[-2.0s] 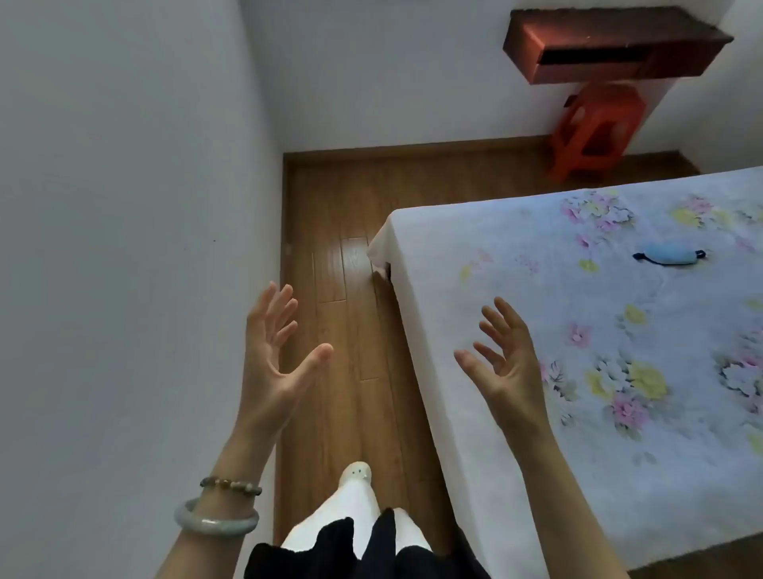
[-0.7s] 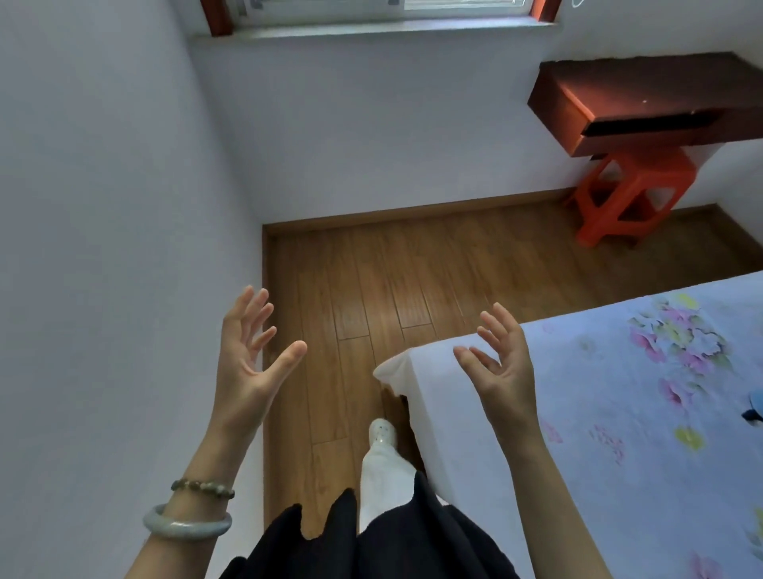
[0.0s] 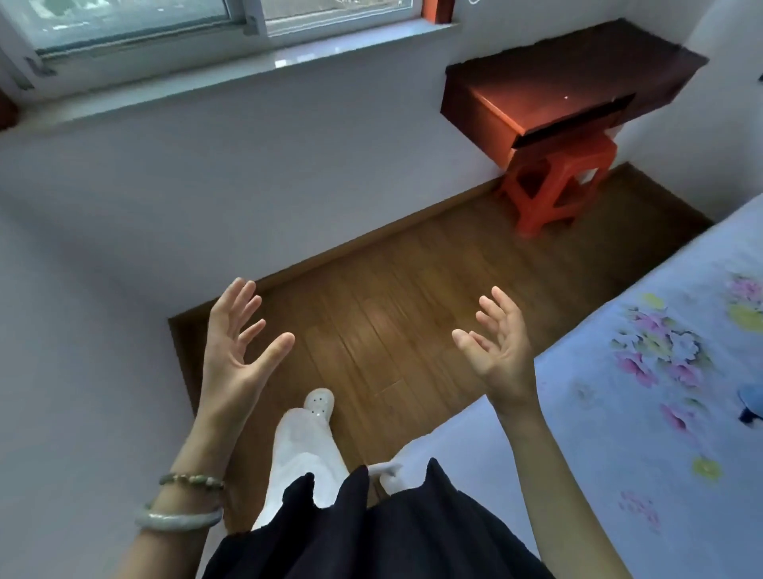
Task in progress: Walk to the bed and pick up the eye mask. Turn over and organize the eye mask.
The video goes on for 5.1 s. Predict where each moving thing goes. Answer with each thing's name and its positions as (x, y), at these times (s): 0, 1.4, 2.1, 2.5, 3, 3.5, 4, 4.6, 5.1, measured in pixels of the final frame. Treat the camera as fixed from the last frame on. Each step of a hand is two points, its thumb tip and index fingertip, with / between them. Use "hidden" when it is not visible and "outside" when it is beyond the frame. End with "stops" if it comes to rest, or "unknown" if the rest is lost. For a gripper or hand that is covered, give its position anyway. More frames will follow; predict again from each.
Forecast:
light blue eye mask with black back and strap: (753, 400) (753, 400) (753, 400) (753, 400) (753, 400) (753, 400) (753, 400) outside (697, 343)
left hand: (292, 335)/(247, 277) (641, 108)/(650, 88) outside outside outside outside outside outside (724, 322)/(730, 323)
right hand: (455, 331)/(487, 287) (727, 189)/outside outside outside outside outside (761, 405)/outside outside/(758, 406) (699, 355)/(699, 355)

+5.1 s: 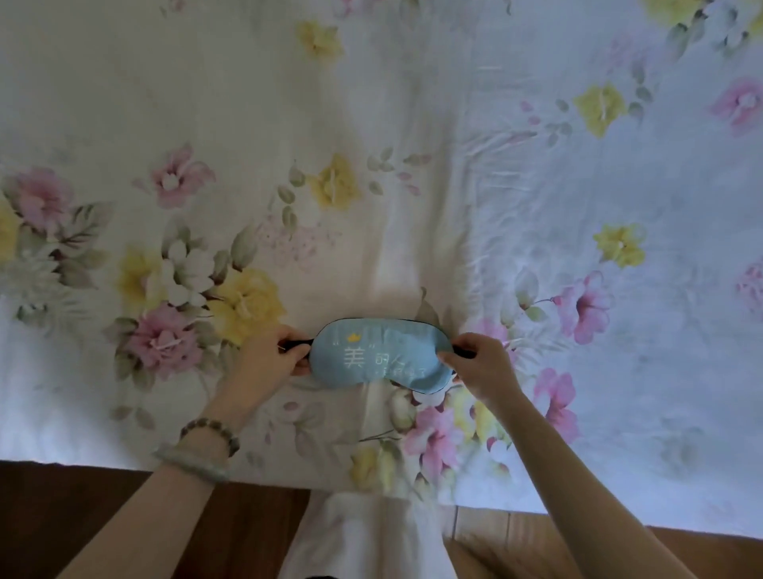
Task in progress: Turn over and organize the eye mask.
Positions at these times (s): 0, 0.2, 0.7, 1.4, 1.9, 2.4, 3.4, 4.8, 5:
light blue eye mask with black back and strap: (380, 352) (383, 356) (380, 353) (357, 359) (412, 367) (341, 347) (341, 346) (307, 344) (308, 346)
left hand: (301, 348)/(308, 346) (311, 349)/(308, 338) (407, 440)/(400, 391) (347, 368)/(359, 364) (343, 383)/(359, 382) (282, 357)/(273, 320) (287, 374)/(290, 329) (279, 360)/(279, 345) (282, 363)/(265, 351)
right hand: (441, 355)/(442, 357) (448, 361)/(452, 352) (436, 370)/(439, 376) (389, 413)/(366, 397) (423, 372)/(444, 367) (429, 349)/(422, 326) (400, 355)/(409, 345) (270, 383)/(285, 344) (291, 396)/(286, 351)

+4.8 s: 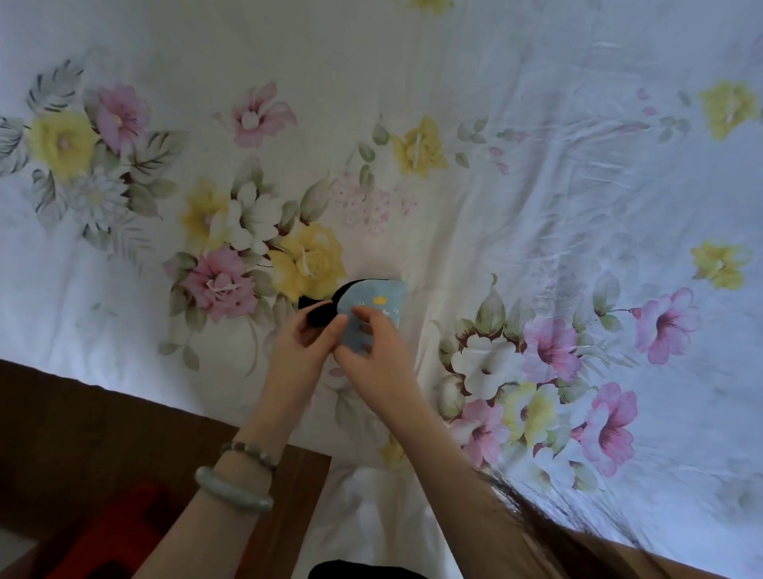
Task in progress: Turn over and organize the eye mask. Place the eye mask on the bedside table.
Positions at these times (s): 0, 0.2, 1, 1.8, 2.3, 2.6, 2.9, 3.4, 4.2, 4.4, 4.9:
left hand: (340, 321)/(339, 306) (338, 325)/(319, 310) (344, 306)/(340, 293) unknown
right hand: (331, 343)/(347, 306) (347, 361)/(345, 314) (396, 321)/(399, 299) unknown

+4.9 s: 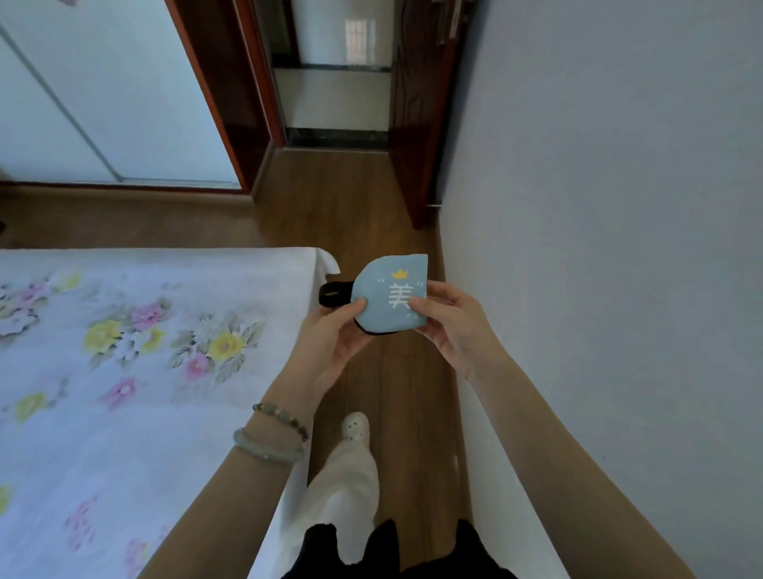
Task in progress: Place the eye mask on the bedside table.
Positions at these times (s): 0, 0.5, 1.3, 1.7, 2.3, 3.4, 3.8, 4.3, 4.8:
light blue eye mask with black back and strap: (391, 294) (366, 132) (334, 49) (267, 42) (158, 28) outside outside outside outside
left hand: (365, 303)/(365, 292) (346, 128)/(346, 127) (326, 43)/(323, 53) (261, 37)/(258, 43) (151, 23)/(149, 28) outside outside outside outside
right hand: (408, 302)/(412, 286) (378, 128)/(381, 125) (344, 36)/(343, 35) (276, 29)/(272, 29) (166, 16)/(159, 9) outside outside outside outside

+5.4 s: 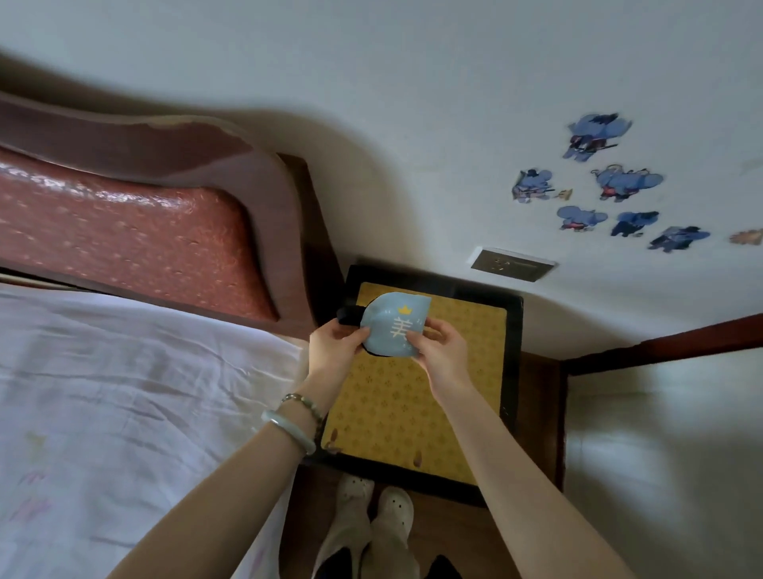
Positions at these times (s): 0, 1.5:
left hand: (367, 329)/(364, 325) (386, 363)/(373, 317)
right hand: (405, 334)/(419, 319) (420, 359)/(424, 320)

